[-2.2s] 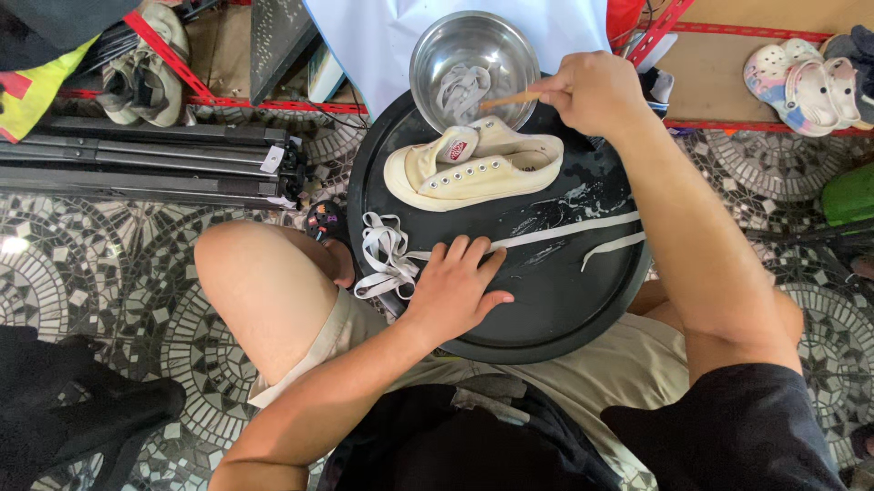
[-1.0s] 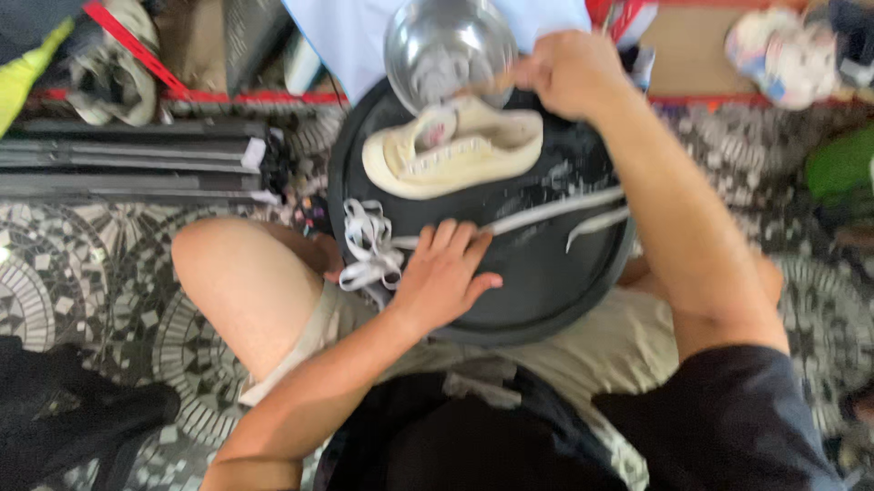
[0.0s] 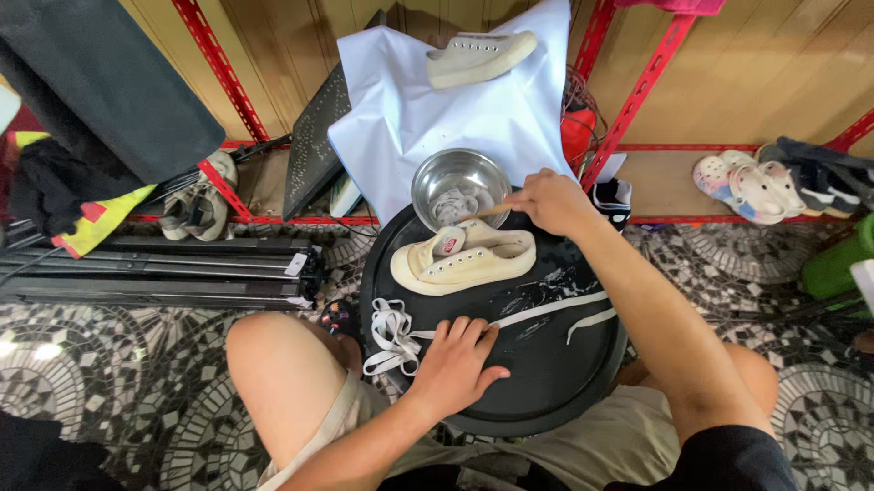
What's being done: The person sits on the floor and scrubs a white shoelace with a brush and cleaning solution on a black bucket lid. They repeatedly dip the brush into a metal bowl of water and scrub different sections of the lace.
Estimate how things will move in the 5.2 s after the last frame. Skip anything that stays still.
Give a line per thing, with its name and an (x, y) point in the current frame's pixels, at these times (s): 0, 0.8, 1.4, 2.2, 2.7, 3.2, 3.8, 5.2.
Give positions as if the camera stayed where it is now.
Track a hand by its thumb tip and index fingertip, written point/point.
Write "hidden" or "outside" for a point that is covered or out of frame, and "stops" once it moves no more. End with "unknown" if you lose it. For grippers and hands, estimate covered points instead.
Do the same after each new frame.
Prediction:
wooden toothbrush: (489, 211) (498, 215) (507, 199) (538, 335) (563, 324) (551, 328) (567, 319) (551, 332)
white shoelace: (503, 322) (503, 323) (508, 322) (515, 320) (519, 320) (521, 319) (521, 320) (510, 327)
left hand: (509, 374)/(494, 328) (511, 374)/(495, 329) (512, 374)/(502, 327) (523, 368)/(511, 327) (523, 368)/(511, 326) (522, 366)/(511, 327) (523, 365)/(512, 328) (516, 359)/(503, 334)
right hand: (516, 202)/(503, 201) (517, 208)/(506, 206) (538, 210)/(528, 202) (568, 364)/(552, 343) (587, 369)/(574, 338) (577, 375)/(558, 341) (600, 360)/(581, 328) (580, 367)/(554, 334)

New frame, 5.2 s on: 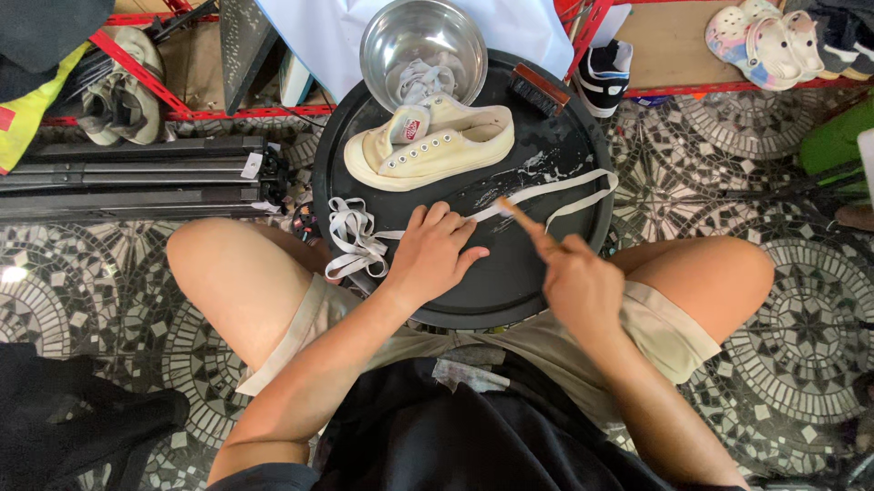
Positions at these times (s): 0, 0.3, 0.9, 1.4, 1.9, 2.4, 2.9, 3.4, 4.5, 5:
wooden toothbrush: (523, 220) (500, 224) (509, 221) (504, 220) (499, 229) (511, 219) (527, 204) (499, 226) (537, 202) (540, 201)
white shoelace: (479, 217) (473, 217) (459, 224) (456, 225) (456, 225) (469, 218) (467, 218) (479, 217) (470, 219) (482, 212)
left hand: (486, 250)/(472, 225) (483, 252)/(469, 228) (458, 244)/(447, 236) (456, 241)/(445, 237) (455, 237)/(438, 244) (477, 241)/(457, 234) (473, 226)/(449, 239) (486, 236)/(465, 226) (477, 227)/(454, 240) (487, 231)/(469, 223)
right hand: (553, 254)/(526, 221) (535, 268)/(511, 238) (538, 274)/(518, 233) (535, 266)/(514, 228) (539, 274)/(509, 241) (545, 264)/(527, 243) (561, 250)/(536, 220) (541, 270)/(510, 237) (570, 251)/(549, 219) (574, 239)/(556, 208)

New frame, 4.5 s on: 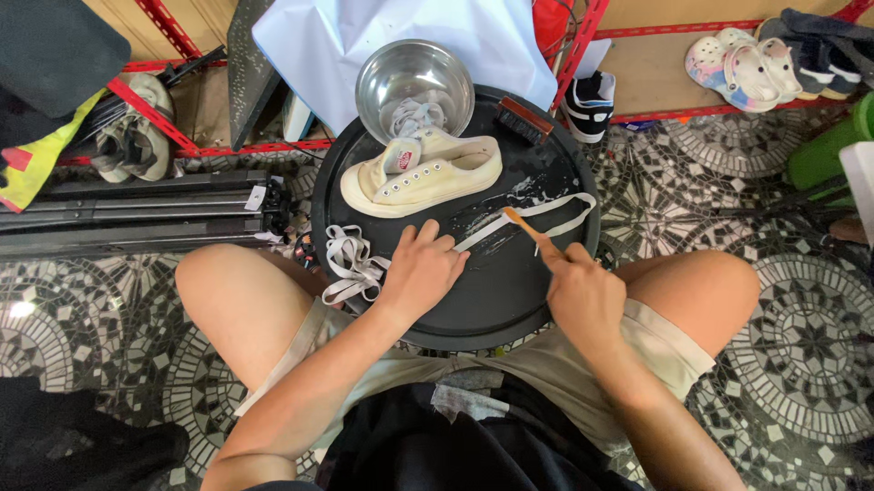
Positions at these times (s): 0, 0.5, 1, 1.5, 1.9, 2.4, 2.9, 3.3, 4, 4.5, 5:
wooden toothbrush: (527, 228) (530, 226) (506, 238) (506, 248) (526, 236) (521, 232) (488, 255) (490, 253) (498, 244) (503, 247) (520, 229)
left hand: (470, 253)/(448, 266) (479, 256)/(462, 250) (475, 249)/(461, 251) (472, 237)/(448, 262) (473, 263)/(449, 267) (467, 259)/(450, 268) (466, 258)/(448, 270) (466, 256)/(442, 273) (471, 255)/(445, 270) (458, 250)/(440, 275) (452, 262)/(439, 276)
right hand: (561, 274)/(539, 243) (565, 262)/(545, 232) (544, 281)/(516, 250) (535, 281)/(506, 249) (561, 276)/(535, 253) (558, 278)/(536, 254) (535, 288)/(504, 265) (538, 286)/(507, 268) (541, 278)/(508, 254) (544, 283)/(529, 275) (560, 264)/(538, 248)

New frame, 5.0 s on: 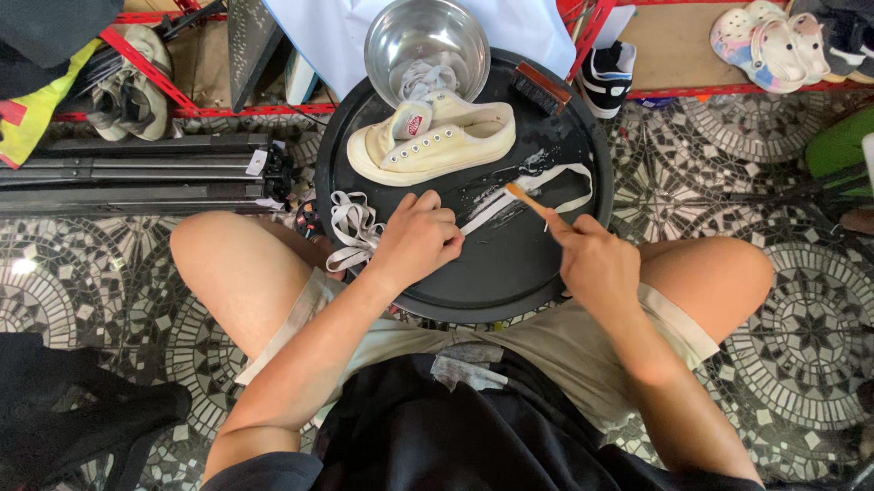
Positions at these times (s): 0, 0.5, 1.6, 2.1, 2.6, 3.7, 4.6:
wooden toothbrush: (531, 203) (540, 199) (546, 198) (545, 197) (513, 213) (552, 192) (517, 218)
white shoelace: (468, 228) (487, 213) (485, 217) stops
left hand: (460, 234)/(445, 248) (495, 256)/(483, 222) (494, 250)/(479, 226) stops
right hand: (571, 241)/(549, 224) (579, 235)/(556, 215) (587, 236)/(559, 211) (583, 240)/(557, 213) (559, 256)/(527, 228) (588, 231)/(564, 208) (561, 262)/(533, 232)

